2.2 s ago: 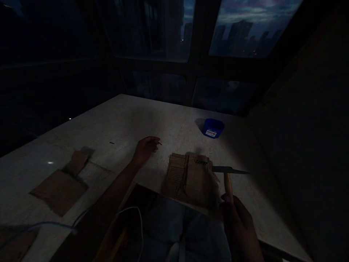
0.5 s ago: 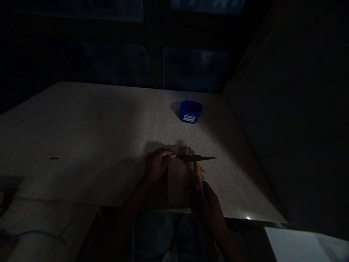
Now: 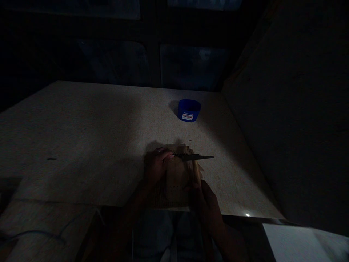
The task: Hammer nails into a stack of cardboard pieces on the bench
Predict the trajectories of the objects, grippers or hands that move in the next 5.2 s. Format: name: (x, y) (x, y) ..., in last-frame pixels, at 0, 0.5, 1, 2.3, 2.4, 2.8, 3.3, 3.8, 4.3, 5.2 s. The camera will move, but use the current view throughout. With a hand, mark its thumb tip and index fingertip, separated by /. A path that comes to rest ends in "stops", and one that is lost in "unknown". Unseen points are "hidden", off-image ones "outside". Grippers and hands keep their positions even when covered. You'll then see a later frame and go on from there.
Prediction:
wooden-handled hammer: (196, 175) (198, 171) (191, 157) (190, 158) (191, 160) (195, 161) (200, 164) (199, 163) (194, 162) (193, 163)
left hand: (171, 155)/(174, 155) (171, 156)/(174, 155) (172, 156)/(174, 155) (173, 157)/(174, 156) (173, 157)/(174, 156) (175, 159)/(174, 153) (179, 157)/(178, 153) stops
right hand: (196, 183)/(189, 190) (197, 180)/(191, 187) (191, 166)/(191, 173) (191, 169)/(190, 175) (191, 168)/(190, 174) (195, 169)/(192, 174) (199, 170)/(196, 178) (198, 171)/(195, 176) (193, 170)/(192, 176) (193, 172)/(193, 178)

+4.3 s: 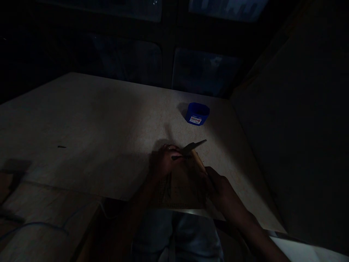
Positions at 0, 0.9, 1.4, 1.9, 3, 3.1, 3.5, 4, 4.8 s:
wooden-handled hammer: (201, 164) (199, 165) (204, 166) (210, 172) (215, 185) (216, 187) (218, 191) (223, 194) (198, 183)
small dark nail: (62, 146) (62, 146) (62, 146) (62, 146) (77, 138) (80, 137) (84, 135) (169, 154) (177, 155)
left hand: (182, 158)/(182, 157) (182, 159)/(182, 157) (183, 159)/(183, 157) (180, 162)/(180, 151) (67, 147)/(63, 151) (66, 148)/(63, 150) (89, 134)/(89, 135) (172, 155)/(171, 154) (174, 155)/(176, 155)
right hand: (200, 173)/(197, 178) (200, 174)/(198, 180) (203, 173)/(201, 180) (210, 182)/(204, 187) unknown

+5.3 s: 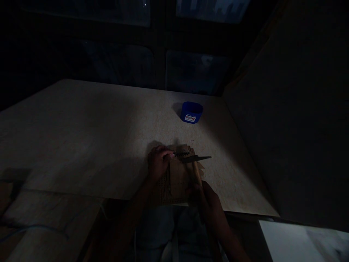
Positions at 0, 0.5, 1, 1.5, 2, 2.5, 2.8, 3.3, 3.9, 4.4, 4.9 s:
wooden-handled hammer: (198, 177) (197, 165) (191, 160) (192, 161) (193, 164) (193, 165) (193, 164) (193, 162) (198, 158) (204, 164) (226, 184)
left hand: (172, 153)/(174, 154) (171, 154)/(174, 155) (171, 156)/(174, 156) (171, 156)/(174, 156) (174, 159)/(174, 152) (178, 157)/(178, 155) (178, 157)/(178, 155) (178, 157)/(178, 156) (177, 157)/(177, 156) (177, 158)/(178, 153) (148, 174)/(138, 164)
right hand: (197, 184)/(191, 190) (196, 173)/(192, 178) (190, 169)/(189, 174) (191, 167)/(188, 171) (191, 169)/(187, 174) (191, 170)/(185, 176) (192, 170)/(188, 173) (193, 169)/(193, 175) (197, 167)/(196, 174) (203, 172)/(200, 177) (223, 191)/(219, 198)

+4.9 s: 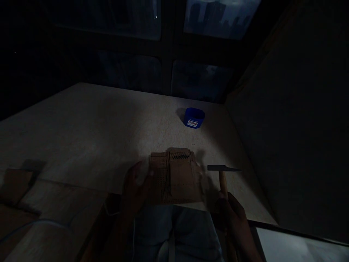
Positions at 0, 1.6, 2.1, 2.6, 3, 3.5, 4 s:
wooden-handled hammer: (224, 187) hidden (245, 227) (212, 191) (174, 164) (186, 162) (189, 160)
stack of cardboard pieces: (176, 176) (200, 165) (227, 169) stops
bunch of small dark nails: (181, 156) (210, 150) hidden hidden hidden hidden hidden
left hand: (150, 172)/(141, 163) (180, 169)/(182, 159) (208, 174)/(208, 166) (165, 207)/(163, 202) (175, 218)/(173, 213) (174, 225)/(175, 220) (177, 224)/(178, 221)

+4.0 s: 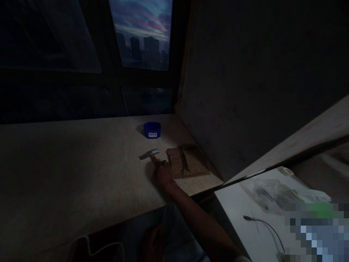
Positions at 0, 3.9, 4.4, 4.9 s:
stack of cardboard pieces: (187, 161) (160, 165) (68, 213) (52, 236)
bunch of small dark nails: hidden (162, 145) (68, 183) (54, 204)
left hand: (161, 228)/(163, 227) (146, 176)/(141, 171) (43, 236)/(41, 232) unknown
right hand: (158, 171)/(156, 164) (179, 163)/(180, 158) (100, 186)/(101, 181) (87, 200)/(90, 194)

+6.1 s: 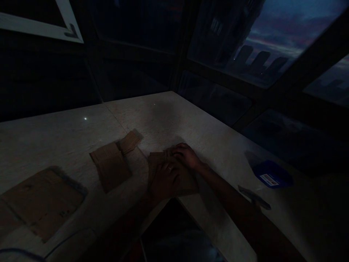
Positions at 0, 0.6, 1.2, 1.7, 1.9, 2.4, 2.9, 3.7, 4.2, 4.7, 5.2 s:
bunch of small dark nails: hidden hidden hidden hidden hidden (178, 154) (179, 153) (178, 153) (180, 150) (171, 143) (159, 143)
right hand: (174, 156)/(170, 154) (172, 155)/(169, 155) (173, 157)/(170, 154) (176, 156)/(172, 154) (177, 157)/(173, 152) (181, 157)/(179, 151) (182, 155)/(177, 157) (181, 153)/(179, 154) (182, 149)/(181, 149) (169, 141)/(171, 143) (162, 140)/(163, 145)

